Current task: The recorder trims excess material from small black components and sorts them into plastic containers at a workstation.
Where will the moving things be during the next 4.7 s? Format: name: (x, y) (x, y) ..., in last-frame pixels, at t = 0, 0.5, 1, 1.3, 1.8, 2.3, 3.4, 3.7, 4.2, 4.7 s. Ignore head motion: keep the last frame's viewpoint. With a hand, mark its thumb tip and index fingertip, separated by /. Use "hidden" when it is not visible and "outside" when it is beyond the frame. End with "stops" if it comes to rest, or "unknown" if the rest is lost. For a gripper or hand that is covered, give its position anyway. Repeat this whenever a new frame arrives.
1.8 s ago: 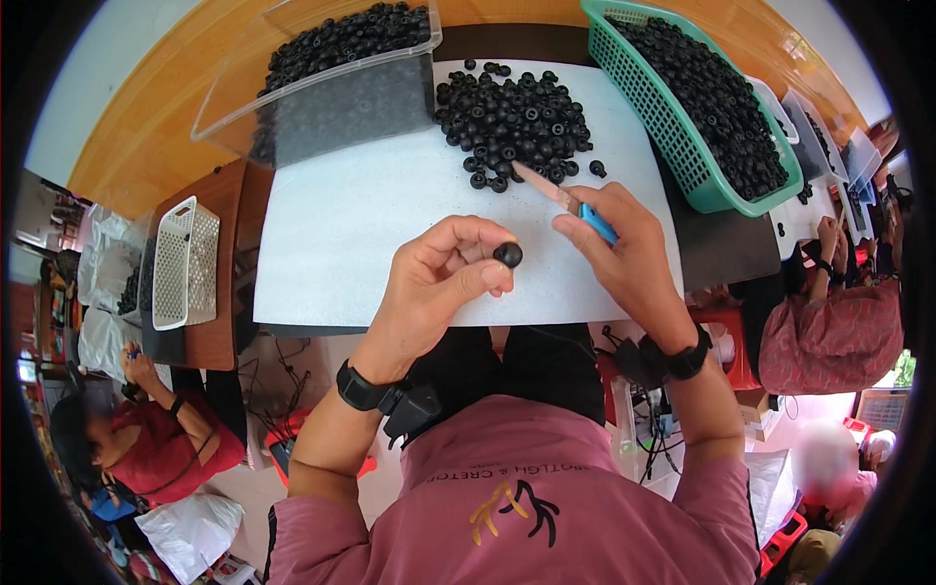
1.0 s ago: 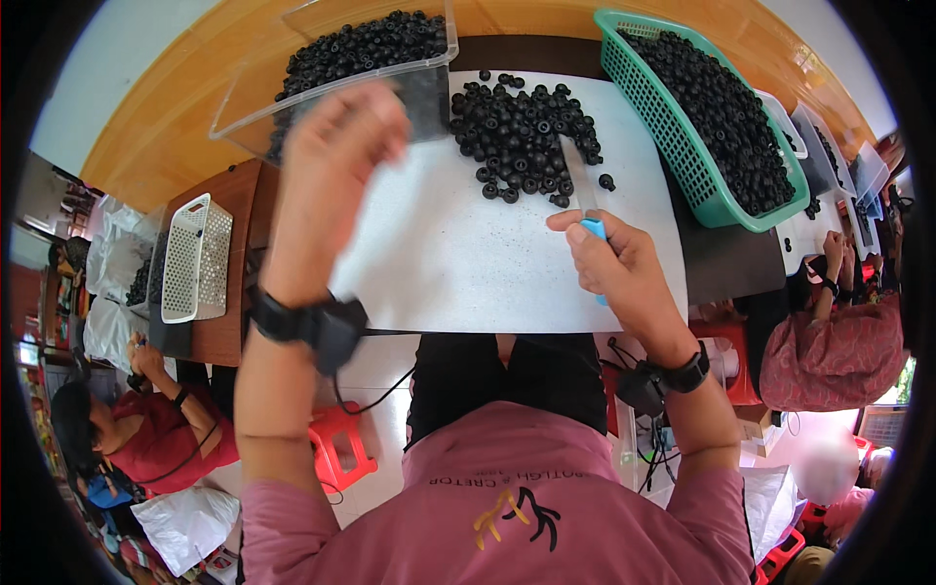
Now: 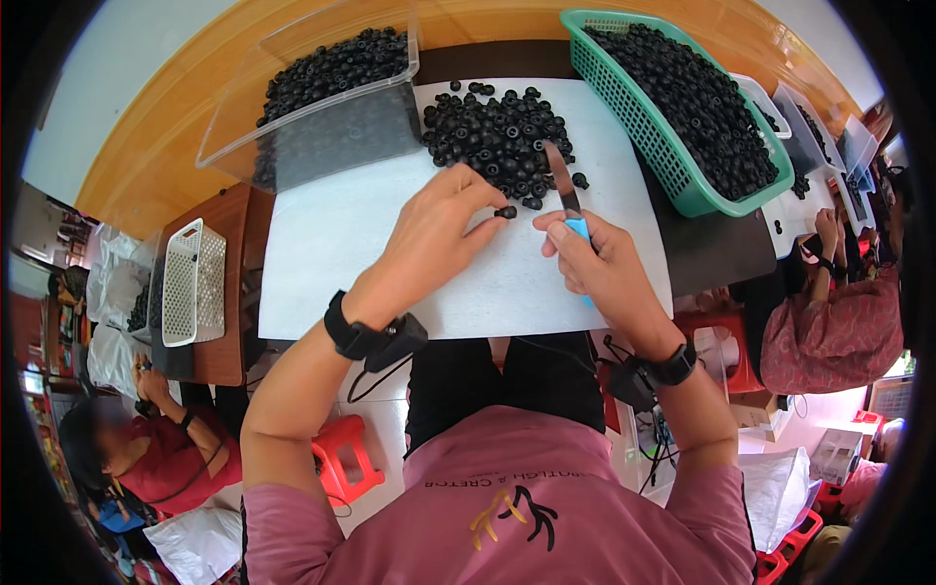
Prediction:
blue-handled knife: (573, 214) (566, 224) (566, 229) (566, 232) (566, 236) (563, 232) (554, 229) (556, 224) (527, 272) (531, 269)
small black round component: (506, 212) (518, 249) (504, 259) (507, 263) (503, 270) (501, 269) (501, 271) (511, 274) (495, 256) (500, 254)
left hand: (495, 223)/(498, 206) (514, 260)/(508, 242) (505, 275)/(505, 244) (504, 282)/(506, 249) (506, 287)/(512, 260) (500, 284)/(508, 256) (493, 281)/(508, 259) (506, 289)/(514, 263) (490, 273)/(498, 244) (492, 272)/(500, 244)
right hand: (554, 229)/(537, 230) (534, 246)/(529, 242) (527, 268)/(524, 249) (525, 273)/(520, 257) (522, 273)/(524, 263) (525, 266)/(524, 261) (520, 268)/(523, 266) (523, 264)/(529, 252) (524, 292)/(533, 256) (527, 291)/(538, 254)

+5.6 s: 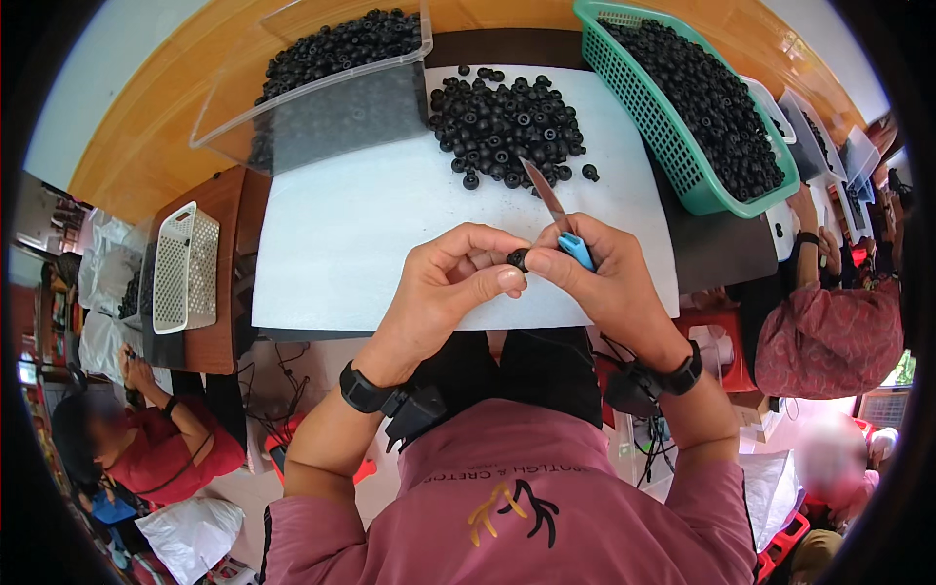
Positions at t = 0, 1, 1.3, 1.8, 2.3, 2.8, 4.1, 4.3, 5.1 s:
blue-handled knife: (565, 228) (546, 268) (547, 269) (553, 256) (557, 247) (592, 221) (577, 208) (578, 211) (581, 215)
small black round component: (471, 181) (471, 181) (471, 181) (471, 181) (471, 181) (471, 181) (528, 231) (529, 236) (521, 246)
left hand: (515, 275)/(520, 248) (502, 268)/(519, 236) (504, 268)/(520, 238) (505, 273)/(518, 244) (514, 278)/(526, 255) (334, 78)/(335, 61) (520, 251)/(526, 226) (525, 254)/(530, 224) (515, 262)/(522, 237)
right hand: (533, 259)/(539, 259) (532, 291)/(553, 256) (532, 291)/(555, 258) (539, 286)/(558, 254) (540, 272)/(550, 266) (579, 243)/(572, 246) (546, 231)/(537, 227) (547, 235)/(541, 234) (538, 247)/(540, 246)

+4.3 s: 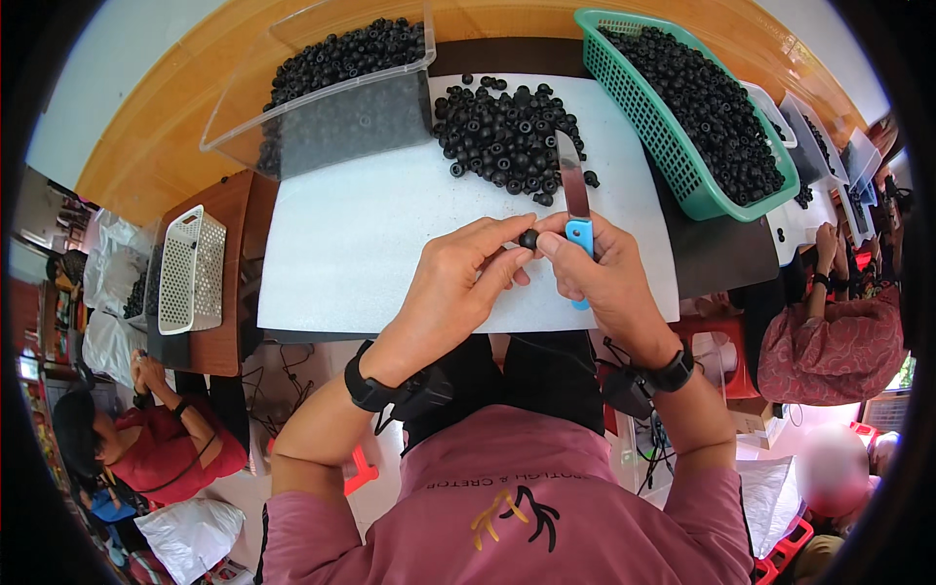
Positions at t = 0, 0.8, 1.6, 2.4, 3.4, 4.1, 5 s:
blue-handled knife: (578, 215) (580, 219) (578, 218) (581, 220) (547, 278) (546, 275) (560, 244)
small black round component: (529, 240) (521, 250) (525, 254) (526, 257) (513, 254) (514, 257) (514, 277)
left hand: (526, 258)/(530, 228) (515, 266)/(522, 241) (520, 268)/(527, 247) (524, 275)/(527, 247) (507, 276)/(509, 240) (510, 279)/(517, 243) (507, 294)/(521, 262)
right hand: (547, 238)/(542, 238) (538, 250)/(540, 249) (540, 252)/(541, 252) (542, 257)/(543, 252) (546, 299)/(556, 266) (542, 296)/(553, 261) (541, 267)/(530, 282)

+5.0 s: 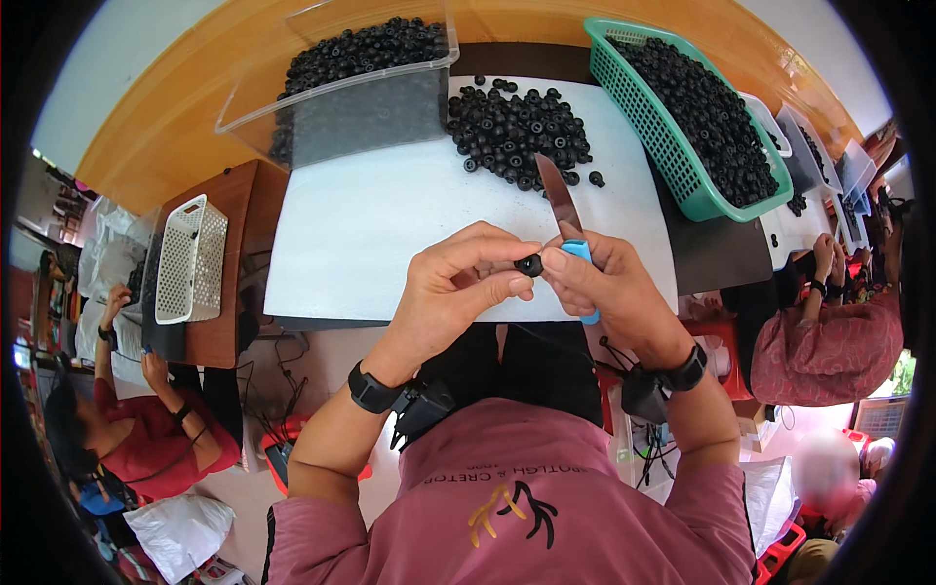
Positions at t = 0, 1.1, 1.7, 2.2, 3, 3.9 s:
blue-handled knife: (572, 235) (608, 234) (567, 195) (564, 211) (579, 201) (577, 194)
small black round component: (471, 164) (466, 159) (518, 212) (529, 236) (538, 236) (531, 233)
left hand: (521, 282)/(535, 252) (461, 169)/(453, 156) (516, 233)/(517, 207) (523, 249)/(530, 219) stops
right hand: (555, 256)/(542, 271) (595, 245)/(574, 254) (541, 208)/(527, 209) (540, 226)/(530, 231) (545, 229)/(549, 227) (551, 217)/(548, 226)

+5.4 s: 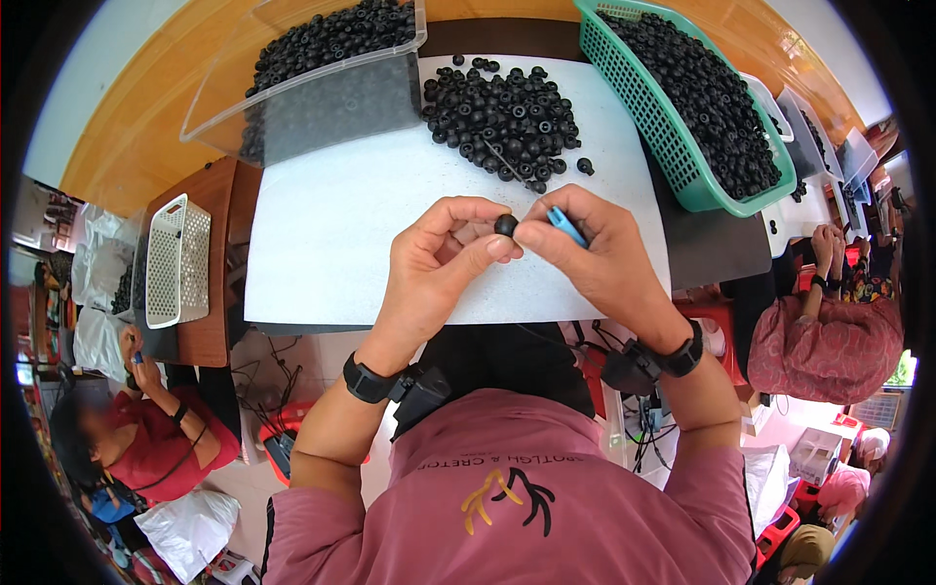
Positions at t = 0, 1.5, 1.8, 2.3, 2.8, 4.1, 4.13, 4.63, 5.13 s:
blue-handled knife: (544, 206) (564, 209) (593, 203) (613, 215) (613, 203) (576, 203) (571, 203) (542, 248) (540, 246)
small black round component: (537, 186) (537, 186) (537, 186) (539, 183) (541, 189) (517, 241) (516, 240) (514, 231) (512, 231)
left hand: (504, 246)/(502, 214) (498, 227)/(501, 198) outside (527, 191)/(538, 175) (532, 206)/(536, 188) (512, 260)/(517, 229) (511, 259)/(515, 228) (506, 247)/(510, 219) (505, 249)/(508, 216)
right hand: (527, 231)/(533, 230) (543, 232)/(536, 247) (572, 220)/(565, 238) (594, 231)/(588, 247) (589, 221)/(578, 228) (541, 235)/(536, 230) (541, 235)/(536, 230) (535, 270)/(547, 243) (533, 270)/(544, 243)

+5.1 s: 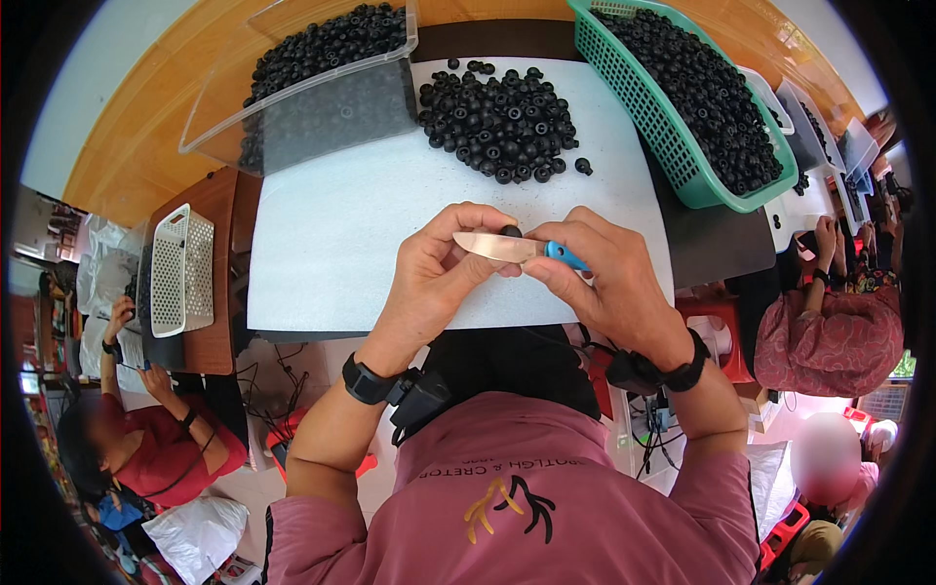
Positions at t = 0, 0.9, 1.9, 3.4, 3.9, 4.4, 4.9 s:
blue-handled knife: (538, 249) (549, 214) (604, 221) (566, 204) (570, 205) (541, 254) (546, 254)
small black round component: (503, 174) (503, 174) (504, 171) (511, 239) stops
left hand: (503, 252)/(505, 219) (502, 267)/(506, 234) (497, 180)/(501, 167) (509, 258)/(514, 228) (514, 263)/(511, 229) (505, 262)/(507, 225) (514, 265)/(513, 228)
right hand: (532, 273)/(542, 246) (528, 237)/(524, 252) (583, 240)/(579, 256) (532, 234)/(530, 234) (540, 229)/(533, 235) (534, 271)/(550, 249) (541, 271)/(556, 250)

